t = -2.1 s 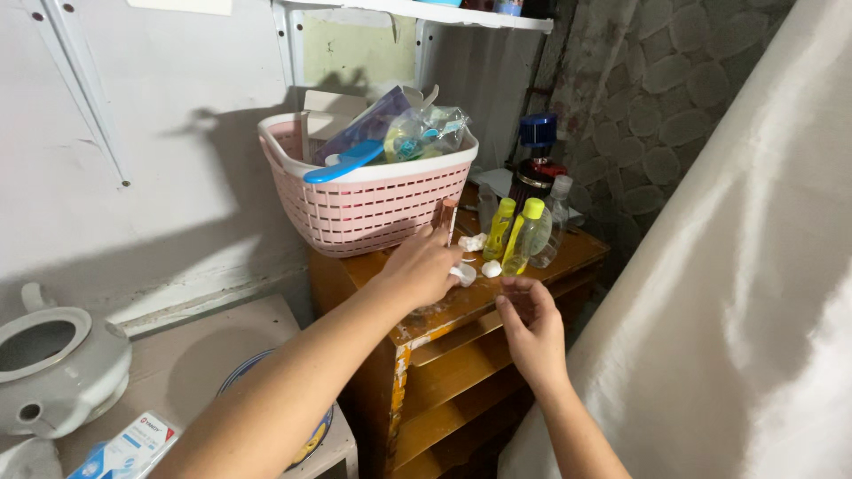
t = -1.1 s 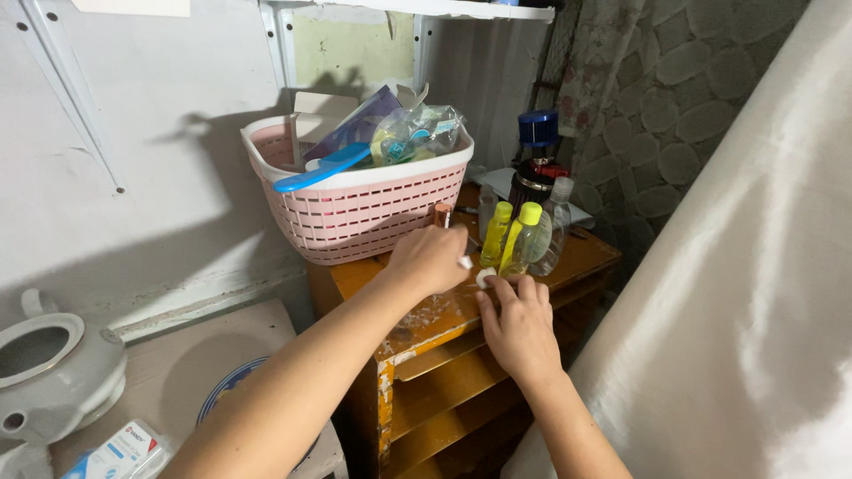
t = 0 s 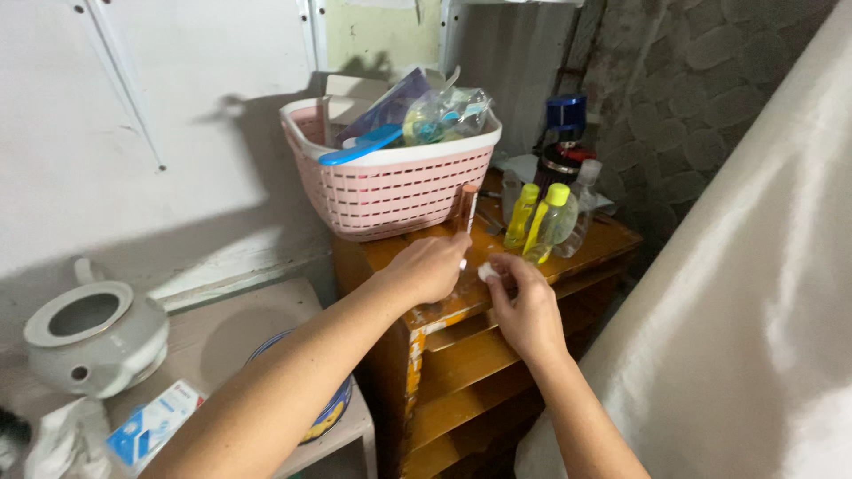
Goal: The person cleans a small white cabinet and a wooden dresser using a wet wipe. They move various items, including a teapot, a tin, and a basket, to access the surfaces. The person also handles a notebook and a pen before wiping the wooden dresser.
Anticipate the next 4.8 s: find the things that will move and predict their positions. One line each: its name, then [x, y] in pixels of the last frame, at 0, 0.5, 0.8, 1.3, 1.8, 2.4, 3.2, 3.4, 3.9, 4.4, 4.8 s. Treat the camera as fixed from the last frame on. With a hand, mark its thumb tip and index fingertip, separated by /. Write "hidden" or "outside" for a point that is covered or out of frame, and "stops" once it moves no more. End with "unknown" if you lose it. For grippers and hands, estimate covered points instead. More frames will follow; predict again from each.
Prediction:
crumpled white tissue: [463, 263] [241, 348] outside outside outside hidden hidden hidden hidden hidden hidden
small white cotton wad: [487, 271] [256, 330] [62, 422] hidden hidden hidden hidden hidden hidden hidden hidden
pink plastic basket: [395, 173] [395, 173] [395, 173] [395, 173] [395, 173] [395, 173] [402, 180] [379, 184] [279, 222] [260, 284] [283, 290]
left hand: [450, 266]/[455, 251] [254, 292]/[258, 287] outside outside outside [292, 249]/[273, 206] [309, 152]/[306, 143] [269, 152]/[268, 143] [150, 203]/[152, 188] [148, 272]/[149, 250] [186, 288]/[173, 260]
right hand: [490, 281]/[496, 258] [262, 329]/[267, 317] [49, 441]/[49, 407] outside outside [325, 308]/[331, 280] [430, 184]/[451, 180] [432, 165]/[467, 159] [347, 163]/[370, 158] [329, 240]/[354, 228] [351, 254]/[375, 244]

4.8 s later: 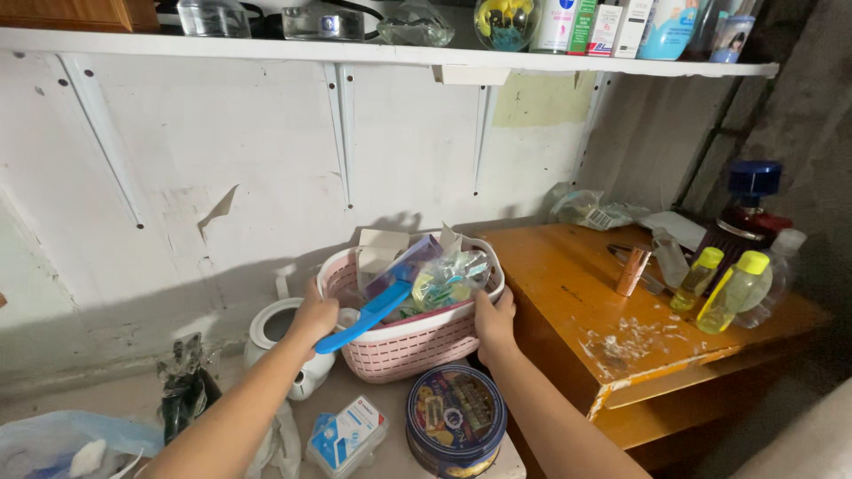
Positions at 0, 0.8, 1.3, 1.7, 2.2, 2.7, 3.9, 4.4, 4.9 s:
pink plastic basket: [410, 317] [394, 323] [396, 311] stops
small copper-colored tube: [632, 271] [632, 271] [632, 271] [629, 250] [696, 277] [435, 244] [376, 325] stops
bunch of small yellow and clear bottles: [733, 287] [733, 287] [733, 287] [733, 287] [732, 289] [466, 241] [370, 297] stops
dark ribbed canister with blue top: [740, 221] [740, 221] [740, 221] [740, 221] [740, 221] [740, 221] [745, 225] [740, 238] [682, 219]
left hand: [330, 303]/[320, 275] [318, 299]/[299, 290] [602, 265]/[589, 221] [644, 260]/[624, 252] [754, 312]/[711, 262] [477, 256]/[434, 246] [634, 262]/[621, 226] [669, 256]/[653, 226] [683, 199]/[633, 151]
right hand: [478, 291]/[497, 283] [457, 311]/[459, 292] [653, 303]/[705, 278] [709, 295]/[797, 272] [701, 306]/[749, 274] [452, 272]/[487, 224] [703, 247]/[800, 235] [713, 248]/[788, 225] [660, 246]/[701, 200]

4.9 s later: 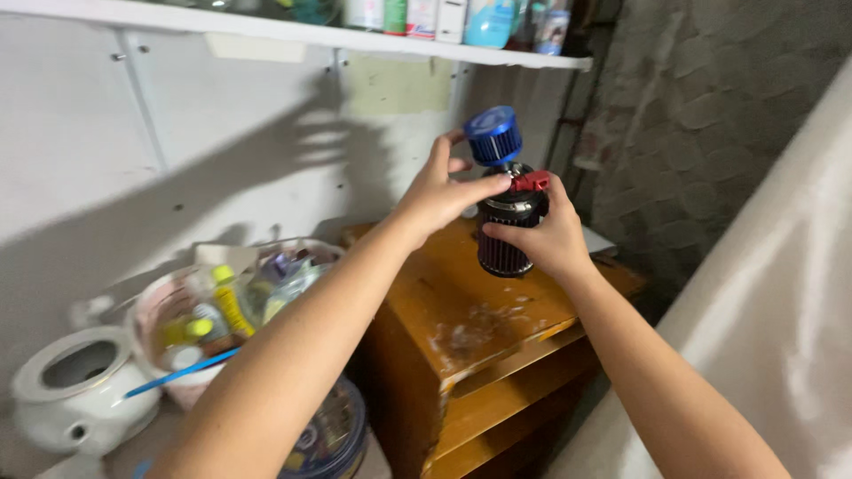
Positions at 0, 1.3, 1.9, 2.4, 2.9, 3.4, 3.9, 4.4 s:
dark ribbed canister with blue top: [506, 204] outside outside outside stops
left hand: [502, 184]/[464, 138] outside outside outside [142, 309]/[136, 250] [432, 268]/[439, 232] [461, 231]/[459, 202] [459, 217]/[456, 198]
right hand: [490, 230]/[524, 183] outside outside outside [140, 333]/[141, 263] [485, 246]/[494, 225] [546, 228]/[548, 215] [542, 220]/[545, 211]

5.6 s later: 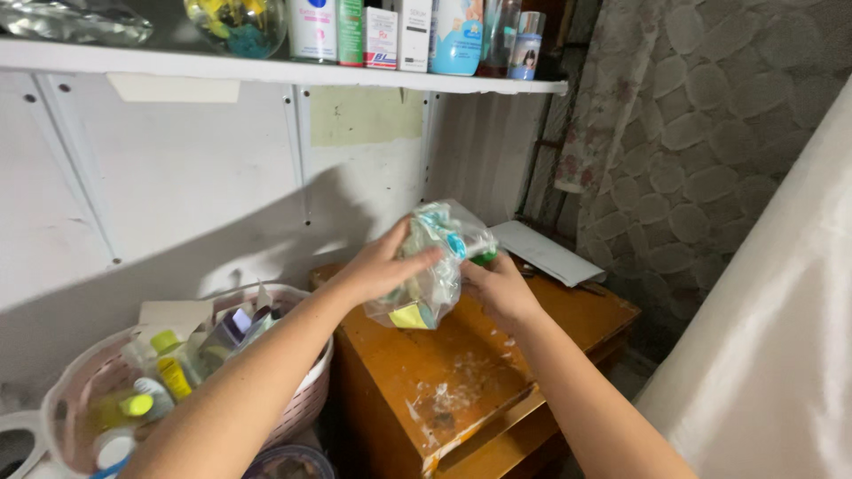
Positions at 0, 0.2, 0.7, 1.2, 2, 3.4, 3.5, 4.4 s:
crumpled clear plastic packet: [429, 263] [401, 288] outside outside hidden hidden hidden hidden
clear plastic bottle with white label: [506, 271] [506, 271] [506, 271] hidden hidden [405, 258] [355, 284] outside
left hand: [433, 254]/[415, 223] [422, 293]/[422, 237] [1, 386]/outside outside outside [360, 286]/[355, 260] [323, 270]/[316, 255] outside
right hand: [463, 262]/[459, 249] [428, 282]/[440, 248] [74, 397]/[82, 313] outside outside [430, 279]/[412, 265] [387, 308]/[370, 284] outside

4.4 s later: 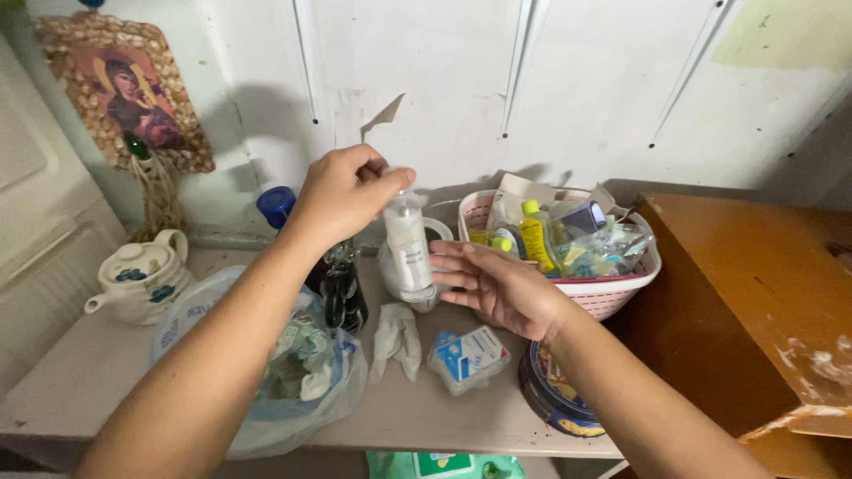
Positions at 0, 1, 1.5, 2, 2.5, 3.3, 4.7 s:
clear plastic bottle with white label: [409, 246] [377, 297] [378, 301] [387, 300] stops
left hand: [408, 177]/[386, 187] [384, 278]/[374, 256] [379, 280]/[364, 258] [588, 260]/[591, 232] [796, 289]/[804, 275] [792, 261]/[797, 248] [633, 340]/[617, 331]
right hand: [470, 248]/[439, 249] [439, 294]/[429, 268] [440, 295]/[430, 268] [632, 260]/[626, 236] outside outside [752, 321]/[739, 300]

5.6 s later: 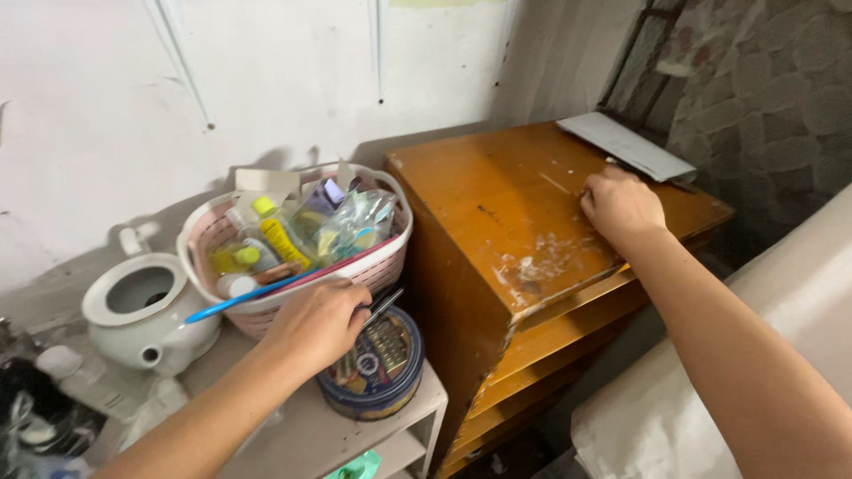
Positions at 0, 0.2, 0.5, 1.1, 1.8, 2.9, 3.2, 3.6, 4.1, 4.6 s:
thin white notebook: [626, 146] [626, 146] [626, 146] [626, 146] [624, 139] [602, 158] [590, 159] [587, 137] [596, 158] [562, 151]
left hand: [366, 315]/[362, 307] [367, 305]/[364, 297] [377, 290]/[377, 283] [522, 219]/[519, 211] [552, 197]/[549, 190] [570, 174]/[571, 169] [600, 190]/[595, 158] [601, 176]/[601, 176] [559, 128]/[579, 131] [551, 176]/[576, 175]
right hand: [586, 195]/[589, 192] [509, 213]/[508, 199] [398, 353]/[392, 344] [613, 179]/[634, 149] [649, 173]/[637, 163] [633, 200]/[636, 178] [644, 214]/[635, 182] [691, 183]/[681, 165] [624, 165]/[629, 147] [568, 224]/[577, 173]

